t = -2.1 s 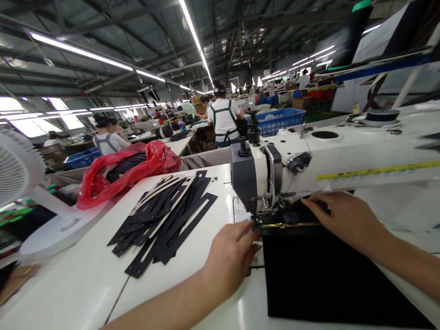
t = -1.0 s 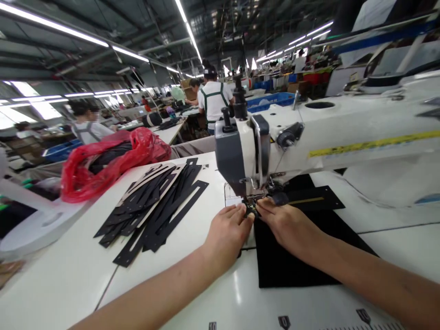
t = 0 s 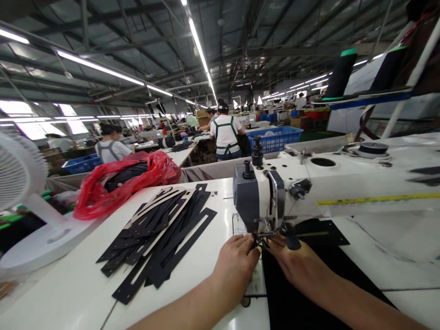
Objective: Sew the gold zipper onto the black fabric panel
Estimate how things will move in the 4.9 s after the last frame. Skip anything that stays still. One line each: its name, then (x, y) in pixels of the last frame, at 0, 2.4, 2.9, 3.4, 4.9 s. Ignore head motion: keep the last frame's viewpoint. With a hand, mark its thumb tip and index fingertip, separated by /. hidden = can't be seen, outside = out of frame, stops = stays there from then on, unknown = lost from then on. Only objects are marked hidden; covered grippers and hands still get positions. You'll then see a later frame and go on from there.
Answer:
black slotted trim strip: (186, 243) hidden hidden (211, 301) (206, 302)

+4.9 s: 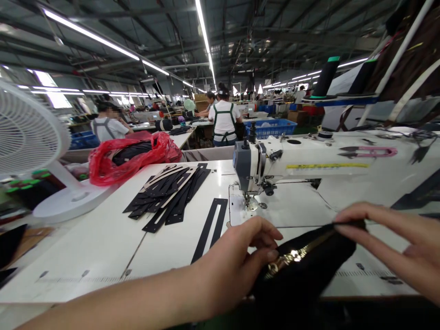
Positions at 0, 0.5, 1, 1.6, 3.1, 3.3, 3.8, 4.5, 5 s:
black fabric panel with gold zipper: (306, 273) (281, 255) (287, 248) (286, 247) (281, 240) (280, 244) (280, 238) (283, 238) (283, 234)
black slotted trim strip: (210, 235) (210, 235) (210, 235) (210, 235) (242, 242) (256, 244) (254, 244) (251, 242) (255, 237)
left hand: (270, 252)/(278, 246) (256, 273)/(257, 230) (266, 283)/(257, 216) (256, 268)/(251, 212) (226, 220)/(236, 213) (245, 228)/(251, 223) (249, 226)/(254, 218) (247, 227)/(251, 221) (249, 223)/(254, 219)
right hand: (342, 225)/(334, 215) (269, 211)/(263, 207) (296, 208)/(303, 210) (262, 235)/(255, 215) (265, 233)/(254, 215) (267, 234)/(254, 215) (263, 232)/(251, 211) (261, 236)/(252, 215) (267, 238)/(252, 217)

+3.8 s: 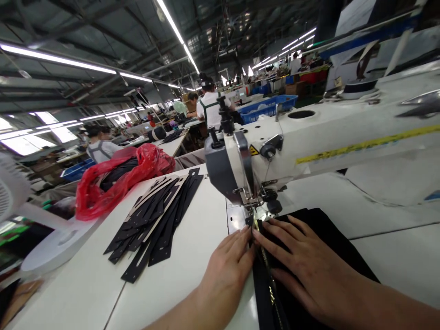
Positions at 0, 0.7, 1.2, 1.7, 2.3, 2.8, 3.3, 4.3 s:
black fabric panel with gold zipper: (308, 275) (311, 271) (310, 266) (298, 242) (295, 234) (300, 246) (300, 250) (302, 243)
black slotted trim strip: (269, 282) (264, 276) (269, 268) (267, 251) (267, 247) (270, 257) (268, 257) (267, 249)
left hand: (255, 259)/(262, 241) (254, 259)/(259, 245) (255, 253)/(262, 241) (257, 236)/(260, 227) (255, 235)/(259, 225) (256, 236)/(259, 225) (255, 235)/(258, 227) (258, 242)/(263, 237)
right hand: (278, 263)/(254, 233) (277, 275)/(257, 239) (287, 271)/(258, 243) (283, 250)/(253, 227) (285, 245)/(256, 225) (284, 246)/(257, 222) (281, 244)/(257, 224) (286, 246)/(258, 228)

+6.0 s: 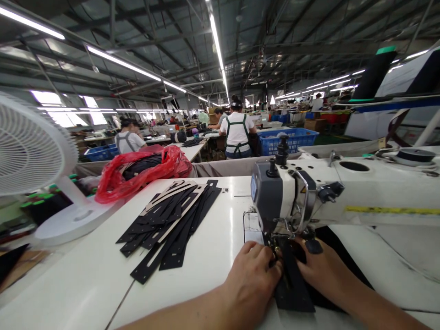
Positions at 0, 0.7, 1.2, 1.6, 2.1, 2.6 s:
black fabric panel with gold zipper: (315, 268) (320, 270) (325, 268) (320, 256) (311, 245) (310, 242)
black slotted trim strip: (286, 264) (281, 263) (282, 261) (280, 250) (279, 242) (278, 242)
left hand: (279, 281)/(284, 266) (270, 276)/(281, 268) (280, 279)/(281, 278) (276, 267)/(278, 266) (272, 256)/(270, 256) (272, 257)/(271, 257)
right hand: (290, 246)/(289, 253) (299, 269)/(286, 262) (310, 289)/(282, 276) (302, 268)/(284, 270) (295, 250)/(279, 249) (293, 247)/(285, 251)

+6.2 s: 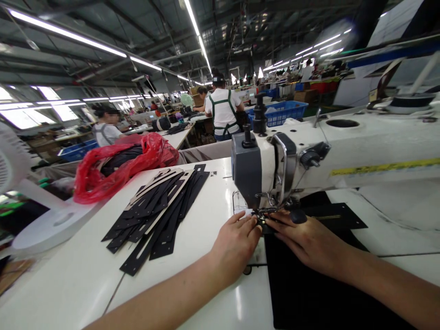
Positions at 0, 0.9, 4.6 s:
black fabric panel with gold zipper: (316, 270) (313, 261) (314, 276)
black slotted trim strip: (309, 218) (302, 210) (272, 284)
left hand: (259, 233)/(263, 230) (258, 226)/(261, 228) (259, 241)/(259, 247)
right hand: (280, 230)/(263, 222) (279, 222)/(268, 224) (325, 226)/(311, 210)

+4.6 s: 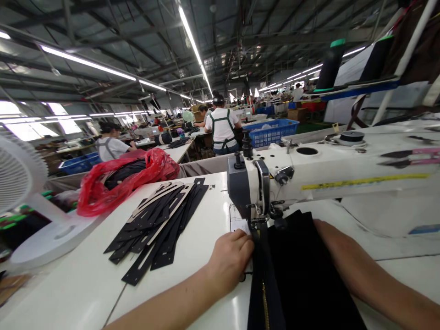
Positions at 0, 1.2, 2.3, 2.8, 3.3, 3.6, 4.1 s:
black fabric panel with gold zipper: (299, 280) (300, 283) (300, 289) (303, 278) (301, 272) (305, 276) (297, 265)
black slotted trim strip: (263, 289) (268, 287) (273, 288) (274, 278) (270, 279) (270, 279) (267, 267)
left hand: (252, 249)/(252, 255) (251, 265)/(253, 263) (258, 252)/(262, 248) (259, 249)/(262, 246) (258, 268)/(266, 253) (261, 271)/(267, 262) (258, 257)/(264, 251)
right hand: (307, 234)/(297, 220) (295, 211)/(302, 227) (272, 249)/(260, 234) (272, 241)/(259, 231) (275, 267)/(275, 269) (274, 277)/(264, 251) (272, 261)/(260, 237)

